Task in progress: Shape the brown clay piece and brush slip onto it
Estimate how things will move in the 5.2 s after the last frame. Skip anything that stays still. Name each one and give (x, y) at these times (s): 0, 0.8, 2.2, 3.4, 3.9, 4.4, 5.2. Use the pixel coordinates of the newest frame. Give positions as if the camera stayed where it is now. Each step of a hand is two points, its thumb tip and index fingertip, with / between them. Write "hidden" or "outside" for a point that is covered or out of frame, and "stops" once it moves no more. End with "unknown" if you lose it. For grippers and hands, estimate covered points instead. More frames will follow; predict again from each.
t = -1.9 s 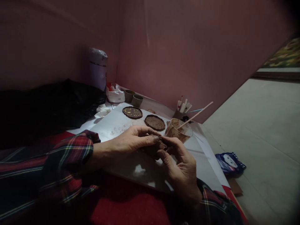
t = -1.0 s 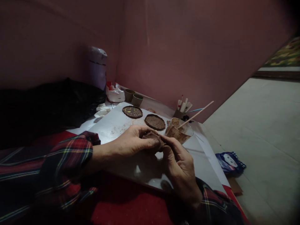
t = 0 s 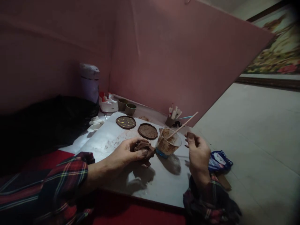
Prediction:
brown clay piece: (144, 151) (148, 143) (147, 144) (149, 146) stops
long wooden-handled brush: (181, 127) (195, 131) (205, 150) (200, 136) (199, 142) (202, 137) (206, 132)
left hand: (151, 151)/(152, 148) (150, 153)/(152, 138) (156, 151)/(158, 144) (153, 156)/(157, 148) (152, 159)/(158, 150) (151, 158)/(153, 150) (155, 155)/(153, 152)
right hand: (189, 133)/(187, 133) (189, 127)/(187, 131) (179, 140)/(180, 144) (189, 131)/(186, 134) (191, 136)/(183, 138) unknown

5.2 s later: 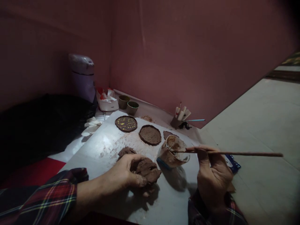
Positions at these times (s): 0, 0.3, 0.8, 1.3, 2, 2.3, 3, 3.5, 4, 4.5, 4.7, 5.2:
brown clay piece: (148, 170) (148, 170) (151, 171) (151, 170) (153, 173) (153, 172) stops
long wooden-handled brush: (227, 153) (215, 148) (231, 157) (235, 170) (234, 173) (241, 158) (223, 155) (228, 170) (227, 177) (236, 165) (228, 155) (227, 156)
left hand: (157, 186)/(155, 177) (155, 186)/(157, 174) (157, 187)/(157, 175) (159, 186)/(160, 171) (158, 191)/(161, 174) unknown
right hand: (201, 148)/(196, 150) (203, 144)/(198, 148) (234, 150)/(229, 154) (207, 164)/(198, 163) (231, 164)/(221, 168) (217, 148)/(215, 149) (226, 148)/(222, 151) (208, 163)/(201, 165) (195, 167)/(191, 170) (244, 157)/(237, 162) (202, 148)/(200, 150) (228, 147)/(224, 152)

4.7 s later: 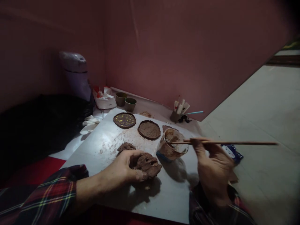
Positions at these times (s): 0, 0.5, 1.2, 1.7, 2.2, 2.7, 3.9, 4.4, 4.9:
brown clay piece: (148, 166) (147, 165) (144, 160) (145, 160) (147, 161) (146, 162) (146, 163) (145, 163) (146, 161)
long wooden-handled brush: (223, 143) (223, 144) (220, 163) (220, 156) (230, 157) (231, 151) (216, 168) (214, 178) hidden
left hand: (155, 179)/(159, 166) (155, 179)/(158, 165) (153, 171)/(156, 157) (154, 170)/(156, 157) (157, 172)/(158, 157) (151, 174)/(155, 157) (151, 181)/(158, 160) (150, 178)/(156, 160) (152, 175)/(155, 156)
right hand: (197, 138)/(196, 140) (224, 135)/(220, 141) (206, 154)/(198, 160) (193, 155)/(192, 158) (204, 153)/(199, 159) (240, 144)/(234, 148) (202, 159)/(194, 163) (189, 170)/(184, 173) unknown

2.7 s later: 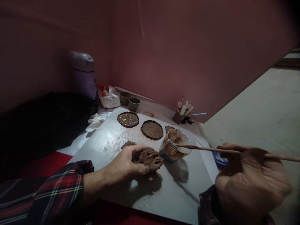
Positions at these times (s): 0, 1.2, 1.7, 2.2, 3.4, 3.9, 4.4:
long wooden-handled brush: (236, 152) (221, 167) (220, 175) hidden (219, 171) (219, 174) hidden
left hand: (156, 171)/(159, 155) (155, 178)/(162, 159) (154, 175)/(159, 159) (156, 172)/(159, 154) (154, 173)/(158, 153) stops
right hand: (245, 145)/(239, 148) (207, 158)/(199, 161) (194, 168)/(189, 171) unknown

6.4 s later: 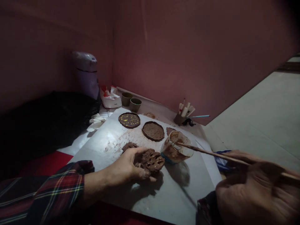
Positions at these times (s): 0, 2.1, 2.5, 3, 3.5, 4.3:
long wooden-handled brush: hidden (236, 162) (232, 151) (229, 172) (230, 179) hidden

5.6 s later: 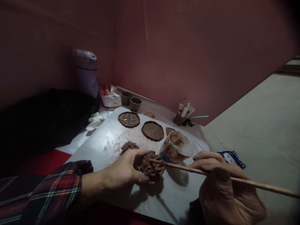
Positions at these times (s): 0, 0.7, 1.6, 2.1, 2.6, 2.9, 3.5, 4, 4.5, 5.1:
long wooden-handled brush: (226, 178) (225, 184) (237, 151) (225, 174) (224, 188) (222, 196) (225, 183) (234, 152) (232, 165) (229, 177)
left hand: (158, 186)/(163, 161) (159, 183)/(161, 163) (155, 192)/(165, 164) (154, 191)/(163, 169) (155, 187)/(161, 167) (155, 186)/(158, 169) (154, 189)/(162, 170) (155, 188)/(165, 160) (154, 186)/(163, 158) (155, 186)/(164, 161)
right hand: (215, 164)/(203, 169) (196, 169)/(191, 178) (218, 143)/(209, 147) (222, 163)/(210, 169) (202, 175)/(194, 178) (191, 178)/(184, 181) (209, 167)/(196, 176) (205, 144)/(203, 146) (245, 155)/(227, 162) (218, 164)/(209, 171)

